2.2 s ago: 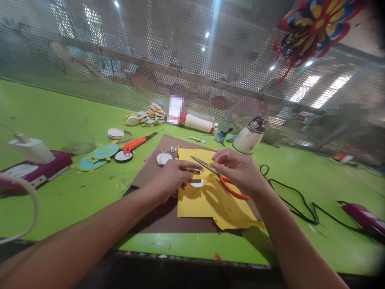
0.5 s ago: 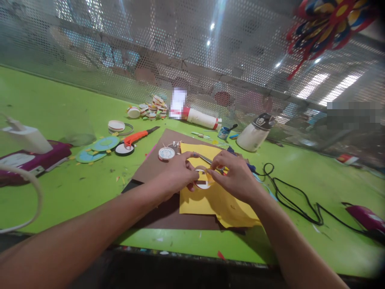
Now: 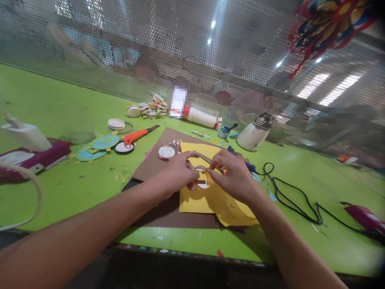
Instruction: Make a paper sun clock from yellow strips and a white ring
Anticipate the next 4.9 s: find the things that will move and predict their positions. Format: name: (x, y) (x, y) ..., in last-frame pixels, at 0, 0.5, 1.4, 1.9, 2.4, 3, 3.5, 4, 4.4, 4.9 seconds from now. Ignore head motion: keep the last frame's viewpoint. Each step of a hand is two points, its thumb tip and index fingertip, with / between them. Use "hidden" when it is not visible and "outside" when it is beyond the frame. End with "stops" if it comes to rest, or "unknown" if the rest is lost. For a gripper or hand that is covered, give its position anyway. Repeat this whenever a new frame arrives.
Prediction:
right hand: (210, 169)/(213, 172) (209, 170)/(211, 171) (211, 171)/(213, 172) (210, 173)/(209, 174) (210, 173)/(209, 177) (211, 174)/(211, 177) (210, 174)/(211, 177) (209, 174)/(211, 178) (207, 174)/(211, 178) (228, 159)/(219, 156)

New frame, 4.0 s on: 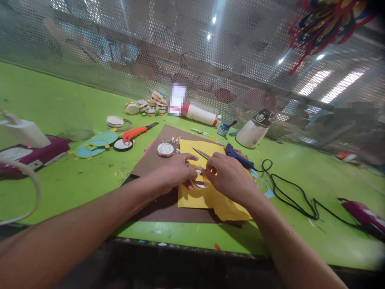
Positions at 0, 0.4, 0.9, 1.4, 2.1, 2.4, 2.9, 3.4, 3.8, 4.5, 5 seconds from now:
white ring craft with yellow paper and brown strips: (200, 177) (200, 178) (200, 173) (198, 168) (201, 167) (202, 169) stops
left hand: (196, 178)/(199, 160) (197, 179)/(199, 162) (197, 172)/(198, 158) (200, 168)/(199, 156) (199, 164)/(202, 154) (200, 168)/(204, 158) (198, 170)/(202, 158) (197, 171)/(201, 157) (198, 171)/(201, 157) (197, 170)/(201, 157) (202, 168)/(202, 157)
right hand: (207, 170)/(209, 174) (205, 170)/(209, 174) (226, 156)/(217, 153) (215, 157)/(210, 163) (212, 160)/(212, 163) (208, 161)/(210, 163) (210, 163)/(210, 166) (211, 165)/(210, 169) (210, 164)/(209, 168) (221, 154)/(216, 154) (216, 152)/(212, 161)

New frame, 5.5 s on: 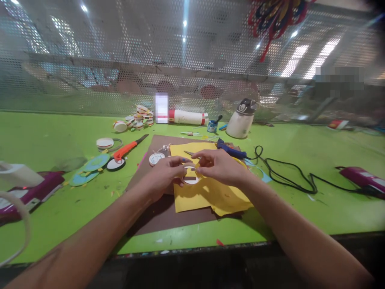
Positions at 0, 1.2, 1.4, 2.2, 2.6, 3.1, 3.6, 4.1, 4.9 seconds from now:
white ring craft with yellow paper and brown strips: (190, 173) (191, 170) (190, 169) (181, 162) (181, 164) (184, 169) stops
blue hot glue gun: (232, 150) (232, 150) (232, 150) (228, 149) (226, 150) (228, 147) (231, 133) (210, 154) (207, 158)
left hand: (191, 172)/(195, 165) (191, 173)/(188, 159) (190, 174)/(188, 159) (181, 166)/(180, 152) (180, 166)/(177, 151) (182, 171)/(180, 154) stops
right hand: (198, 170)/(191, 161) (197, 168)/(191, 152) (196, 168)/(191, 153) (224, 141)/(222, 143) (225, 153)/(225, 149) (229, 152)/(229, 148) (236, 143)/(229, 144) (216, 163)/(218, 169) (215, 166)/(223, 172)

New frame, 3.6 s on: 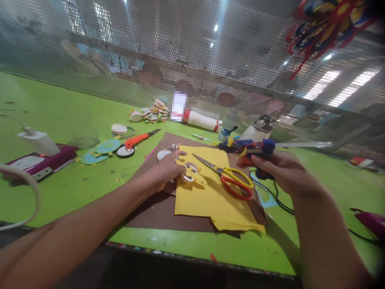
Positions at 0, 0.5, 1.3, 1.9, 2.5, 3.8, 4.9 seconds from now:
blue hot glue gun: (248, 147) (222, 164) (217, 167) stops
right hand: (251, 159)/(243, 157) (226, 174)/(226, 180) (225, 177)/(231, 185) stops

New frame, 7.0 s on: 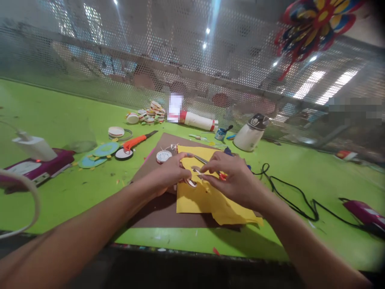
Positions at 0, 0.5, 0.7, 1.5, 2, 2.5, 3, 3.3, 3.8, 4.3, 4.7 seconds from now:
white ring craft with yellow paper and brown strips: (194, 177) (192, 180) (192, 180) (195, 181) (193, 186) (193, 191) (193, 190) (193, 191) (193, 192) (193, 191) (193, 183)
left hand: (191, 179)/(195, 157) (193, 184)/(198, 160) (192, 181)/(198, 160) (193, 179)/(196, 169) (193, 184)/(195, 177) (193, 187)/(194, 182) (191, 186)/(192, 181) (194, 186)/(195, 182) (196, 188)/(193, 182) (194, 187)/(195, 178) (192, 181)/(197, 168)
right hand: (204, 175)/(201, 174) (199, 176)/(198, 180) (203, 177)/(200, 180) (208, 171)/(206, 175) (206, 179)/(205, 183) (205, 181)/(199, 185) (204, 181)/(204, 185) (203, 181)/(202, 185) (203, 182)/(201, 185) (203, 182)/(198, 181) (202, 177)/(202, 179)

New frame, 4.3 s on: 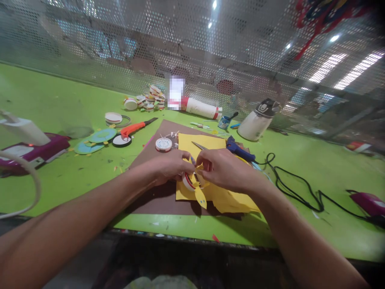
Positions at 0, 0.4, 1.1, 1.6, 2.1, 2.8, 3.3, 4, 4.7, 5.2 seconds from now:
white ring craft with yellow paper and brown strips: (193, 179) (193, 171) (194, 173) (193, 173) (194, 175) (195, 171) (195, 173) (195, 171) (190, 168) (194, 147)
left hand: (194, 175)/(196, 166) (192, 168)/(198, 156) (193, 169)/(199, 155) (193, 170)/(199, 156) (193, 171)/(199, 156) (195, 168)/(200, 153) (195, 169)/(201, 153) (194, 168)/(199, 154) (194, 161)/(203, 145) (196, 141)/(197, 138)
right hand: (204, 170)/(199, 169) (204, 164)/(203, 167) (203, 165)/(203, 169) (206, 166)/(204, 170) (207, 166)/(202, 171) (203, 164)/(199, 160) (204, 166)/(202, 170) (207, 161)/(204, 161) (201, 165)/(202, 175) (205, 143)/(200, 152)

